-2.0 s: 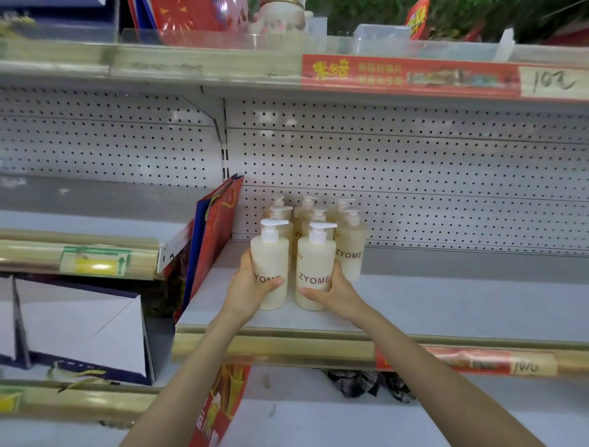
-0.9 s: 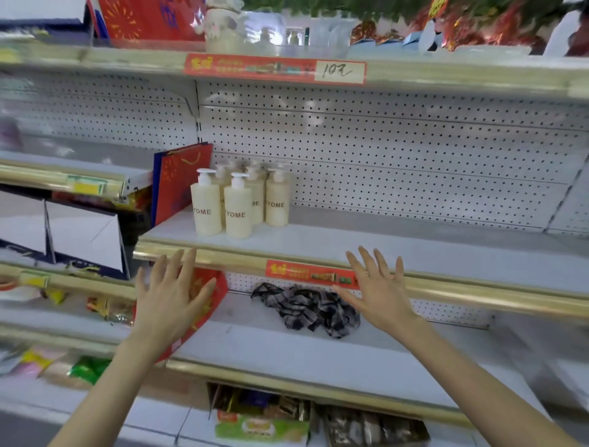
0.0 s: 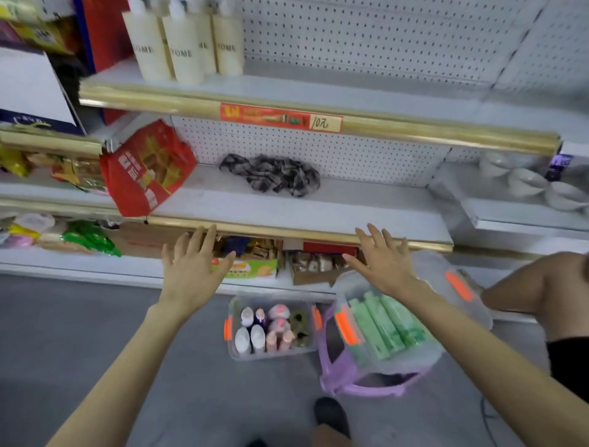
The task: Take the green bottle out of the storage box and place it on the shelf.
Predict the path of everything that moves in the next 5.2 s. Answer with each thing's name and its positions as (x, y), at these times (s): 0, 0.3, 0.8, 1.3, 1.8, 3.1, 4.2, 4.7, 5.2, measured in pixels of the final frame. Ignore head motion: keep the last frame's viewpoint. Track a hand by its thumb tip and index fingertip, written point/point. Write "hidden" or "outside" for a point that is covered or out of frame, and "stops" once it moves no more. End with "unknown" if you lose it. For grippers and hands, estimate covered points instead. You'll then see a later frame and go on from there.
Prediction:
white ZYOME pump bottle: hidden (434, 292) (434, 292) (430, 293) (416, 301) (378, 294) (371, 304) (348, 291) (292, 267)
green bottle: (387, 324) (387, 324) (387, 324) (387, 324) (387, 324) (387, 324) (388, 322) (378, 293) (338, 254)
left hand: (233, 255)/(211, 227) (288, 265)/(267, 240) (348, 282)/(324, 267) (373, 294)/(343, 286) (387, 299)/(361, 291) (377, 286)/(369, 289) (377, 295)/(360, 297) (346, 280)/(342, 284) (288, 251)/(297, 259)
right hand: (344, 254)/(357, 226) (372, 272)/(379, 248) (399, 302)/(396, 283) (418, 292)/(429, 280) (414, 319)/(427, 312) (398, 304)/(400, 293) (396, 320)/(408, 310) (395, 282)/(378, 290) (339, 252)/(333, 256)

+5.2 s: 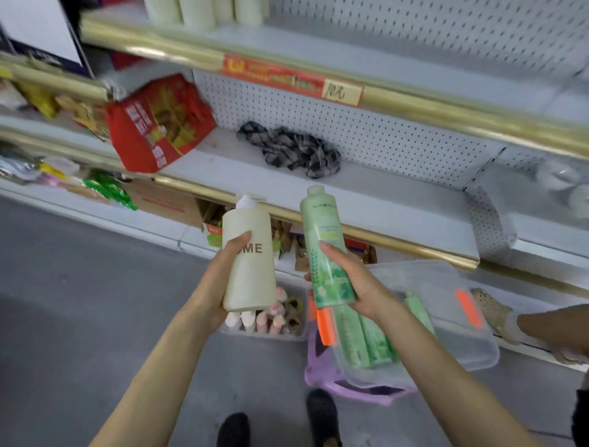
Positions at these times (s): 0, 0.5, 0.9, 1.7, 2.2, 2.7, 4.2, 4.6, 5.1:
white ZYOME pump bottle: (248, 256) (156, 178) (174, 99) (221, 0) outside (239, 4) stops
green bottle: (327, 249) (259, 172) (259, 84) (266, 18) outside outside stops
left hand: (251, 237)/(263, 248) (143, 142)/(164, 156) (172, 53)/(180, 74) outside outside outside (230, 4)/outside (229, 13)/outside (213, 63)/(188, 45)
right hand: (313, 248)/(309, 251) (231, 167)/(243, 168) (239, 71)/(242, 79) outside/(256, 12) outside outside outside (315, 22)/(336, 1) (351, 81)/(382, 61)

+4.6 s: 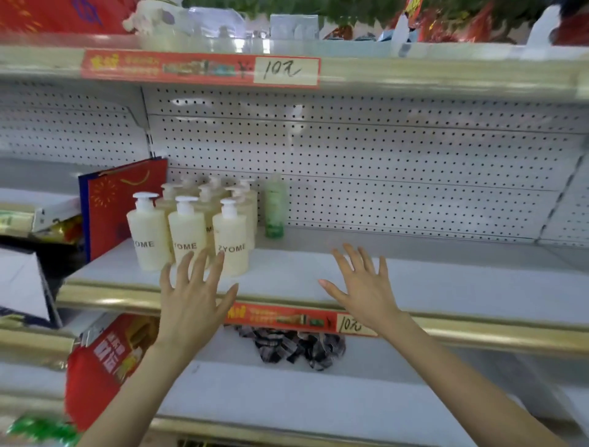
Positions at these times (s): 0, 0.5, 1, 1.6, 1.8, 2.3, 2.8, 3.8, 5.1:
left hand: (232, 285)/(213, 261) (225, 385)/(189, 345) outside outside outside outside outside outside outside
right hand: (323, 279)/(333, 246) (407, 389)/(409, 319) outside outside outside outside outside outside outside

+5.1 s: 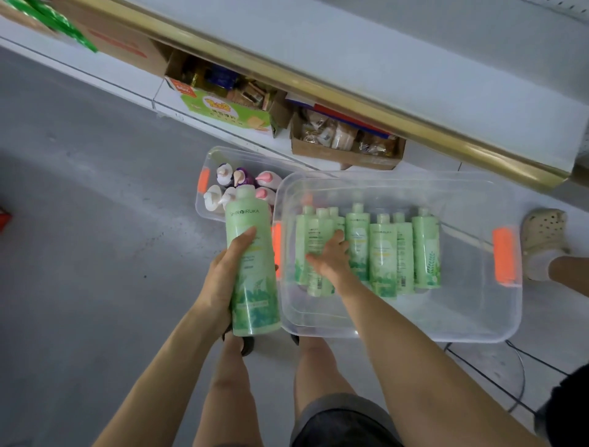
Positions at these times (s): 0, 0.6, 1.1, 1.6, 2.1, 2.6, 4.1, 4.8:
green bottle: (251, 263) (187, 232) outside hidden hidden hidden hidden hidden
green bottle: (320, 253) (345, 237) (173, 235) hidden hidden hidden hidden hidden
left hand: (260, 230)/(272, 247) (182, 193)/(212, 205) outside/(23, 198) unknown
right hand: (307, 255)/(336, 232) (359, 211)/(323, 223) (202, 175)/(156, 208) unknown

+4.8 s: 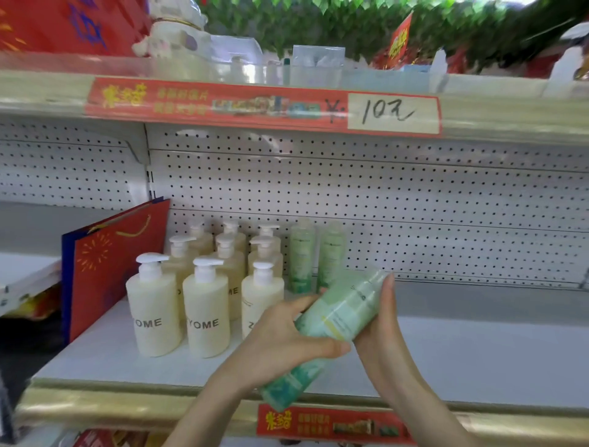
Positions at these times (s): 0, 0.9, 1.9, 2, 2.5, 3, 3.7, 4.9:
green bottle: (324, 337) (358, 288) (361, 263) (361, 263) (363, 265) (363, 265) (363, 265) hidden
left hand: (352, 349)/(346, 311) (280, 290)/(269, 251) (280, 290)/(273, 249) (279, 291)/(271, 249) (281, 328)/(270, 276) (330, 414)/(282, 358) outside outside
right hand: (386, 272)/(330, 275) (339, 273)/(360, 259) (349, 283)/(365, 272) (353, 284)/(365, 277) (377, 319)/(385, 284) (504, 404)/(482, 352) outside outside

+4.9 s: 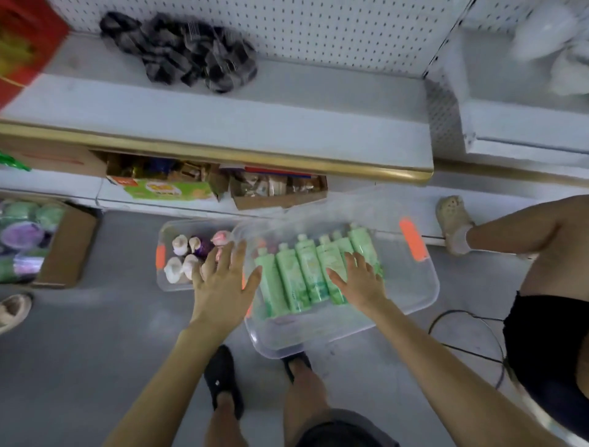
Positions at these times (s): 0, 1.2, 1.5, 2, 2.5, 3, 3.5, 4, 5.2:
green bottle: (333, 268) (330, 267) (324, 268) (286, 265) (259, 262) (257, 278) (252, 277) (255, 278) outside
green bottle: (365, 251) (365, 251) (365, 251) (365, 251) (365, 251) (365, 251) (349, 255) (347, 252) (29, 234)
left hand: (258, 268)/(241, 237) (288, 277)/(278, 268) (289, 273)/(279, 259) (291, 250)/(288, 253) (264, 244)/(268, 250) (263, 262)/(267, 263) (257, 261)/(262, 261) (256, 258)/(266, 261) outside
right hand: (329, 269)/(347, 251) (320, 291)/(346, 271) (309, 288)/(318, 283) (283, 299)/(281, 276) (285, 251)/(271, 273) (343, 262)/(366, 253) (338, 262)/(355, 265) (338, 254)/(341, 264) outside/(79, 225)

